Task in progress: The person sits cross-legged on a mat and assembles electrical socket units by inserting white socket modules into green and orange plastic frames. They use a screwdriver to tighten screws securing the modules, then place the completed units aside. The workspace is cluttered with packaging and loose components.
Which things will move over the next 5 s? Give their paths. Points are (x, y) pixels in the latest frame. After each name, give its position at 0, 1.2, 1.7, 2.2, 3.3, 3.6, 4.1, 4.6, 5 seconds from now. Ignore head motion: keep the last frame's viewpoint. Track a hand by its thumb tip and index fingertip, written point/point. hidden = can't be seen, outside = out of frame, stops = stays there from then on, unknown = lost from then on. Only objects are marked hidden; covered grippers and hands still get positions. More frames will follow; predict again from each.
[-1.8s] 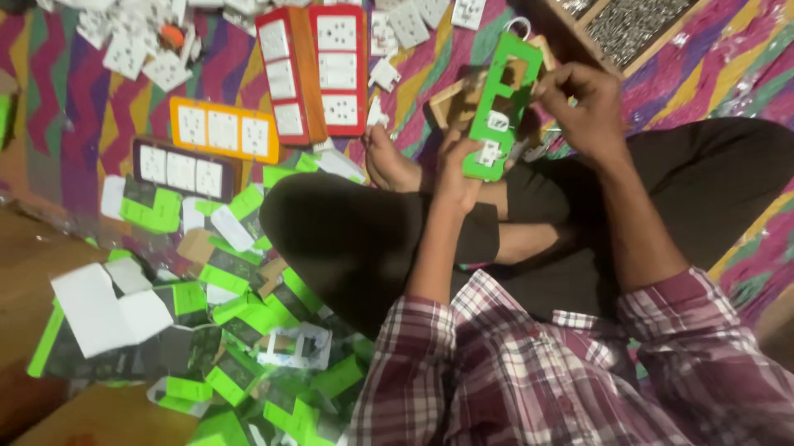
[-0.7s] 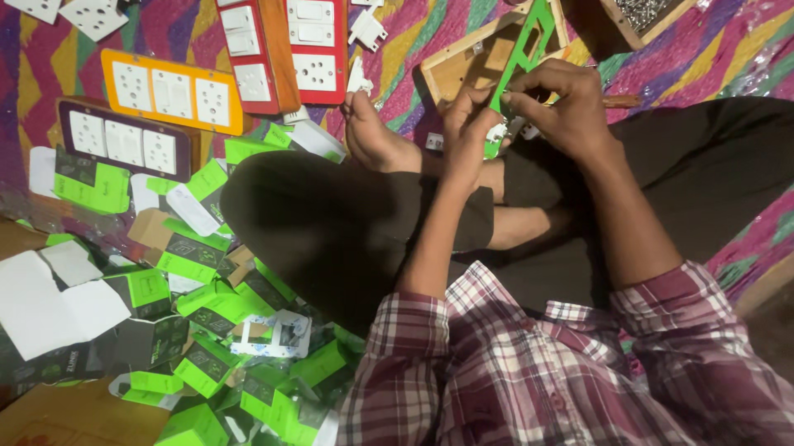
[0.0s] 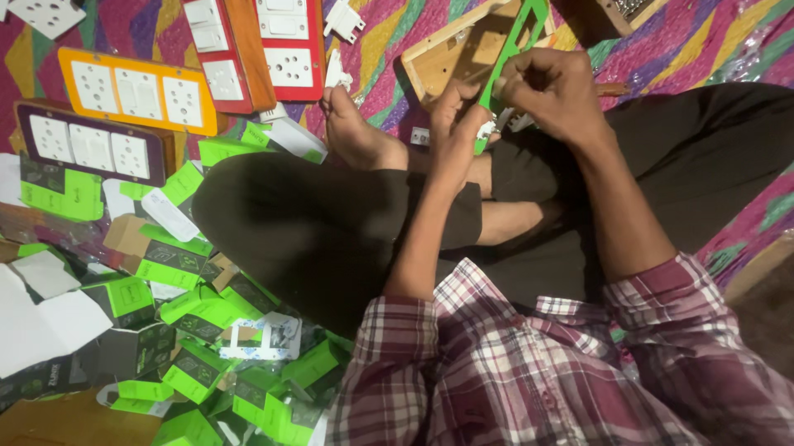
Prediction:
green faceplate with white switch modules: (510, 64) (496, 50) (492, 52) (490, 55) (496, 62) (493, 59) (487, 56) stops
left hand: (486, 107)/(485, 98) (482, 97)/(479, 66) (480, 98)/(477, 67) (479, 98)/(478, 68) (485, 102)/(482, 75) (485, 99)/(480, 71) (478, 94)/(475, 64) stops
right hand: (505, 81)/(506, 81) (495, 72)/(501, 65) (494, 78)/(499, 65) (493, 74)/(498, 67) (506, 71)/(506, 69) (497, 76)/(504, 69) (490, 74)/(495, 65) (486, 74)/(491, 62) (495, 78)/(497, 65)

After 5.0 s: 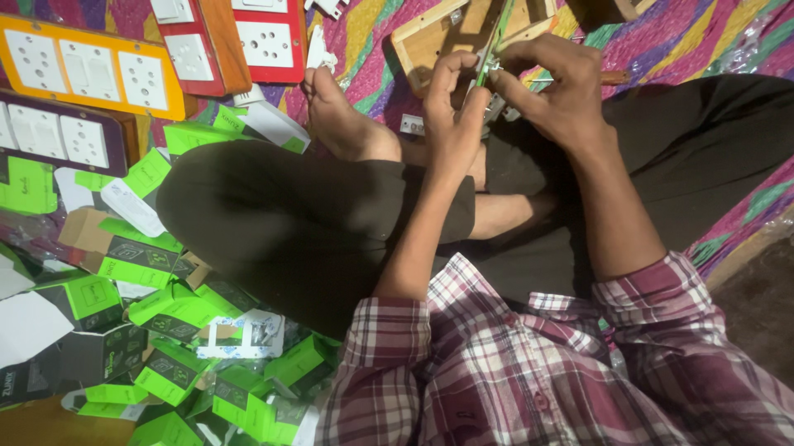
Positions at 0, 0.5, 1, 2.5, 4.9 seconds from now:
green faceplate with white switch modules: (491, 52) (492, 52) (502, 59) (514, 25) (482, 7)
left hand: (480, 92)/(477, 61) (483, 91)/(479, 59) (492, 95)/(492, 64) (501, 85)/(494, 48) (477, 69)/(468, 31)
right hand: (501, 73)/(505, 58) (502, 70)/(506, 64) (514, 63)/(522, 51) (522, 63)/(527, 42) outside

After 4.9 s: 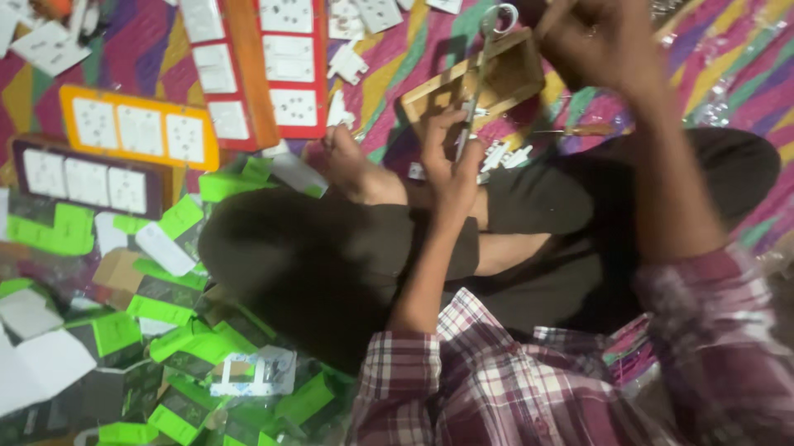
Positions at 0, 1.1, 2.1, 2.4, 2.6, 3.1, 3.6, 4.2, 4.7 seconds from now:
green faceplate with white switch modules: (475, 95) (490, 98) (495, 106) (490, 110) (490, 111) (499, 105) (495, 104) stops
left hand: (473, 141)/(465, 114) (482, 146)/(477, 124) stops
right hand: (540, 62)/(539, 59) (496, 129)/(500, 119) (506, 122)/(505, 115) (501, 124)/(501, 118) (498, 135)/(500, 121) (502, 130)/(506, 120) (498, 130)/(503, 120) stops

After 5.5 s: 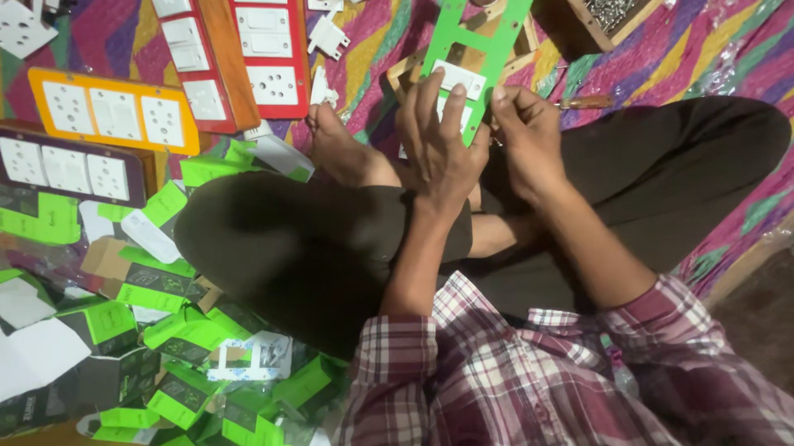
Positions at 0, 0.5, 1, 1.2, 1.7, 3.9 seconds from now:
green faceplate with white switch modules: (466, 64) (486, 71) (477, 66) (477, 72) (497, 75) (497, 77)
left hand: (477, 110)/(457, 87) (491, 119)/(488, 100) (484, 122)/(477, 93) (484, 126)/(480, 95) (497, 127)/(495, 82) (496, 133)/(498, 78)
right hand: (499, 92)/(485, 102) (507, 99)/(487, 101) (510, 86)/(504, 84) (491, 101)/(500, 89) (511, 99)/(514, 85) (626, 7)/(628, 10)

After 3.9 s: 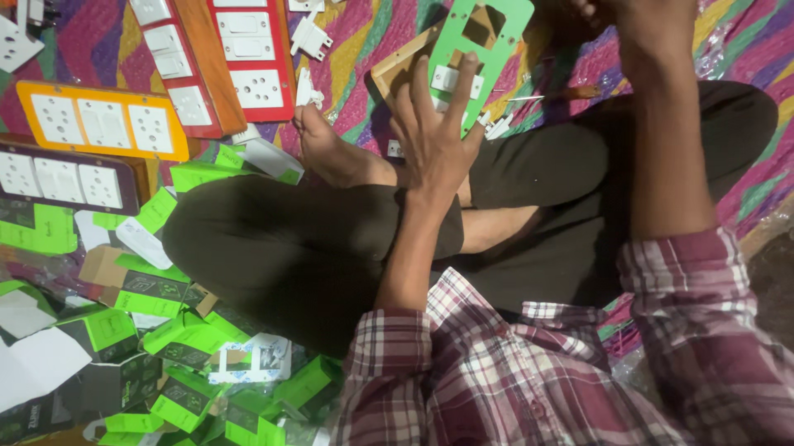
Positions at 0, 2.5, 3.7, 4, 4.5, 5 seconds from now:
green faceplate with white switch modules: (471, 67) (437, 50) (465, 60) (469, 60) (470, 62) (451, 66)
left hand: (475, 124)/(471, 68) (432, 100)/(422, 77) (457, 109)/(449, 88) (459, 112)/(456, 94) (461, 108)/(455, 89) (457, 117)/(443, 86)

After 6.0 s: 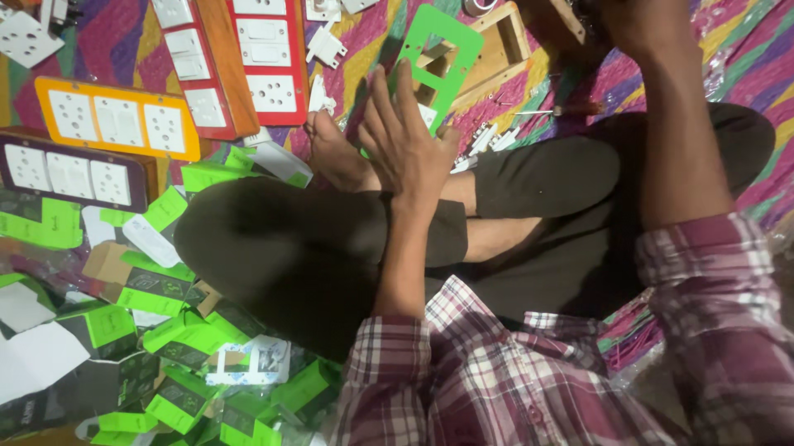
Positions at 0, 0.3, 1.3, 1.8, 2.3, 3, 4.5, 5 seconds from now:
green faceplate with white switch modules: (422, 84) (434, 90) (482, 100) (522, 111) (510, 93) (494, 92) (520, 115) (522, 123)
left hand: (447, 128)/(402, 64) (450, 136)/(426, 65) (480, 144)/(465, 77) (511, 157)/(488, 95) (508, 138)/(484, 93) (497, 136)/(463, 86) (510, 157)/(493, 114) (512, 162)/(507, 103)

